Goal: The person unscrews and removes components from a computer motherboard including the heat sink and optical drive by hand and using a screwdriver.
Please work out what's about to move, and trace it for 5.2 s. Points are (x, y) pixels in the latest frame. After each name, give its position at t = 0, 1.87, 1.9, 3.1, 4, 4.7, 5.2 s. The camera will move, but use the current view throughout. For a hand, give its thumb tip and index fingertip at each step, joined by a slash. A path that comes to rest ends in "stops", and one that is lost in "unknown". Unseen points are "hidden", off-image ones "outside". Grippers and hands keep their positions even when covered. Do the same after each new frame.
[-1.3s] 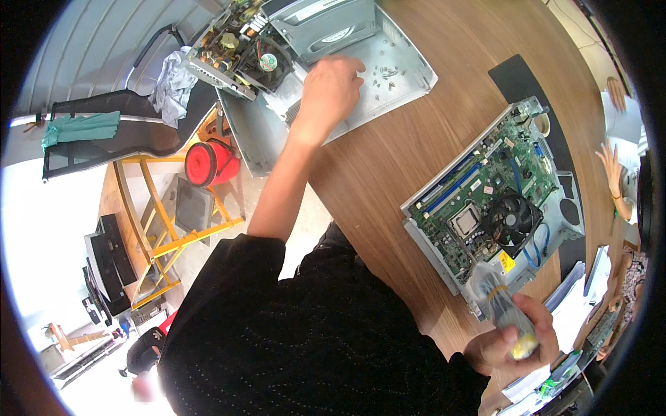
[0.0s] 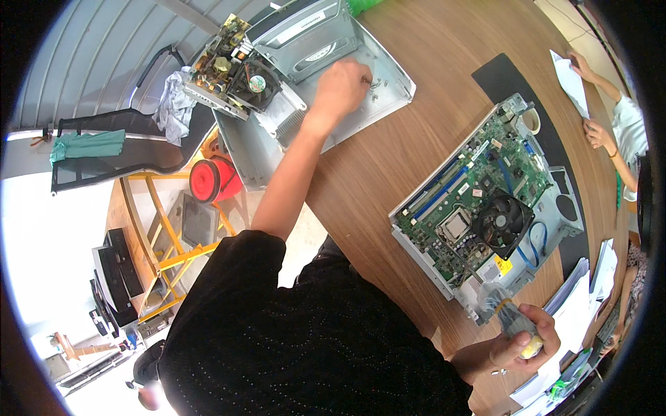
plastic-wrapped yellow and black screwdriver: (497, 304) (496, 306) (496, 307) (504, 331) (502, 329) (501, 333) (497, 322)
left hand: (366, 86)/(368, 78) (370, 58)/(370, 56) (371, 59)/(370, 57) (443, 252)/(448, 250) (441, 250)/(447, 248) (443, 249)/(449, 247) (446, 249)/(453, 248)
right hand: (521, 336)/(545, 322) (519, 343)/(539, 326) (517, 344)/(537, 327) (523, 370)/(532, 357) (517, 366)/(531, 356) (513, 374)/(530, 363) (509, 355)/(527, 352)

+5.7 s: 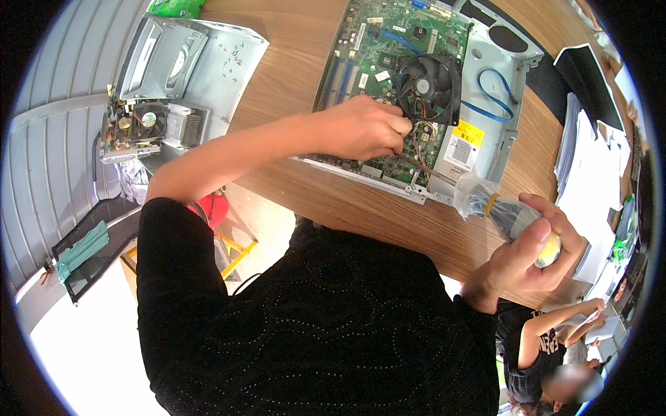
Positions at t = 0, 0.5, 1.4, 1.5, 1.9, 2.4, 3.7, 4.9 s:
plastic-wrapped yellow and black screwdriver: (483, 201) (468, 210) (452, 153) (450, 154) (424, 157) (427, 204) (446, 203) (439, 174)
left hand: (390, 155)/(392, 149) (391, 153)/(393, 146) (415, 167)/(402, 146) (405, 162)/(391, 147) (410, 154)/(422, 144) (406, 154)/(395, 145) (413, 166)/(406, 155) (409, 157)/(410, 144)
right hand: (535, 225)/(553, 218) (491, 228)/(551, 223) (428, 173)/(468, 134) (421, 180)/(483, 139) (422, 161)/(451, 119) (421, 233)/(457, 182) (454, 243)/(471, 178) (447, 181)/(457, 127)

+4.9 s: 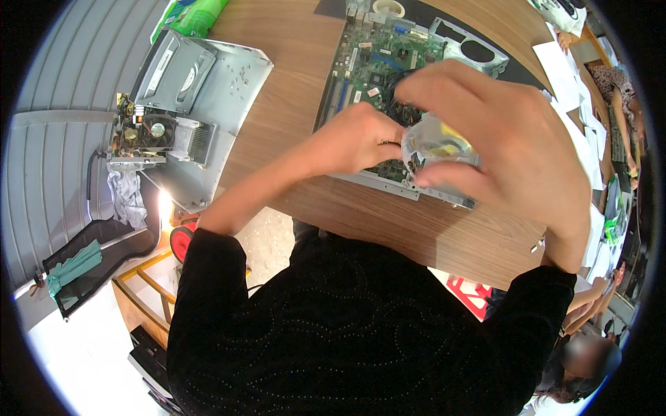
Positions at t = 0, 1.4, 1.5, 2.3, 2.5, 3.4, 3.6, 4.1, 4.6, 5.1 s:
plastic-wrapped yellow and black screwdriver: (431, 142) (432, 170) (434, 166) (509, 242) (507, 232) (469, 239) (483, 225) (482, 219) (482, 222) (478, 224)
black cooling fan: (401, 99) (401, 99) (401, 99) (366, 72) (353, 78) (456, 153) (473, 168) (466, 156) stops
left hand: (402, 154)/(402, 144) (396, 172)/(390, 166) (393, 168)/(398, 159) (384, 100)/(377, 37) (363, 87)/(350, 36) (464, 207)/(507, 176) (440, 218)/(460, 182) (148, 159)/(130, 152) (165, 85)/(142, 81) (167, 87)/(143, 88)
right hand: (438, 150)/(439, 105) (381, 160)/(424, 136) (383, 165)/(426, 132) (565, 238)/(561, 225) (560, 218)/(556, 202) (472, 184)/(472, 176) (504, 171)/(498, 170) (494, 163)/(489, 159) (493, 165)/(491, 157) (490, 166)/(488, 160)

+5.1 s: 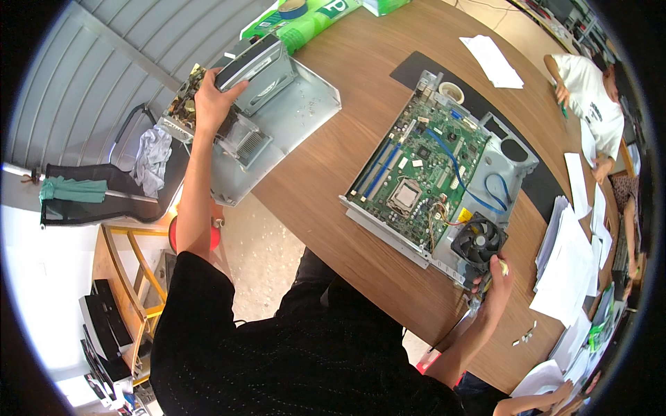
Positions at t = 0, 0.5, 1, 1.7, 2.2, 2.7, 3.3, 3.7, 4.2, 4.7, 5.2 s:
plastic-wrapped yellow and black screwdriver: (472, 306) (470, 310) (477, 320) (479, 317) stops
optical drive in metal cage: (257, 75) (262, 66) (354, 130) (421, 142) (405, 134) (456, 255) (530, 233) (493, 228) (467, 175) (464, 182) (491, 186)
left hand: (245, 83)/(222, 72) (249, 88)/(220, 70) (298, 155)/(297, 120) (383, 136)/(366, 98) (344, 103)/(349, 91) (412, 283)/(423, 291) (490, 206)/(554, 189) (441, 198)/(507, 165) (419, 219)/(446, 139) (446, 215)/(469, 134) (354, 193)/(358, 166)
right hand: (497, 256)/(497, 251) (494, 260)/(495, 252) (503, 276)/(510, 270) (495, 282)/(514, 268) (488, 266)/(503, 238) (523, 291)/(485, 265) (560, 296)/(548, 263) (546, 282)/(522, 249) (539, 217)/(505, 202) (458, 212)/(491, 180) (529, 212)/(510, 195)

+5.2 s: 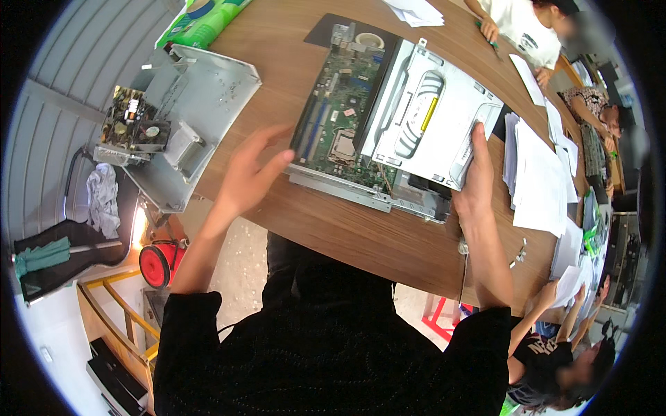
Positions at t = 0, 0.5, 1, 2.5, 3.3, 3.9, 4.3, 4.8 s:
optical drive in metal cage: (432, 114) (392, 114) (344, 132) (347, 120) (341, 143) (381, 151) (396, 153) (411, 139)
left hand: (290, 155)/(287, 127) (279, 137)/(278, 108) (288, 155)/(293, 124) (282, 135)/(280, 107) (293, 149)/(308, 93) (281, 186)/(273, 120) (289, 179)/(287, 139) (290, 182)/(291, 158)
right hand: (479, 124)/(454, 116) (434, 111)/(439, 98) (345, 142)/(357, 88) (392, 132)/(393, 116) (381, 200)/(388, 152) (390, 196)/(397, 179) (399, 192)/(413, 169) (434, 167)/(455, 148)

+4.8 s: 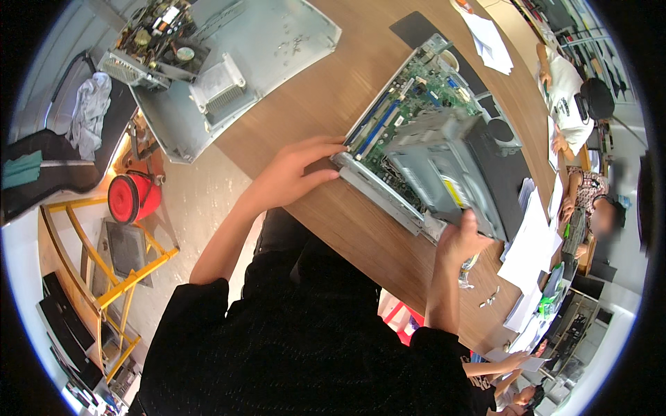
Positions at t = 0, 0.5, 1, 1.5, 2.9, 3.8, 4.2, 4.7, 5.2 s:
optical drive in metal cage: (458, 175) (496, 234) (485, 217) (522, 131) (537, 64) (491, 68) (489, 86) (519, 78) (471, 58)
left hand: (337, 174)/(344, 148) (382, 140)/(392, 111) (461, 238)/(446, 150) (543, 115)/(538, 53) (562, 1)/outside (447, 36)/(450, 19) (452, 62)/(458, 29) (496, 101)/(527, 67) (443, 24)/(442, 15)
right hand: (470, 211)/(490, 200) (513, 276)/(514, 255) (494, 259)/(489, 230) (471, 238)/(474, 210) (538, 67)/(562, 77) (526, 71)/(528, 59) (503, 67)/(511, 53) (550, 68)/(535, 66) (511, 79)/(503, 70)

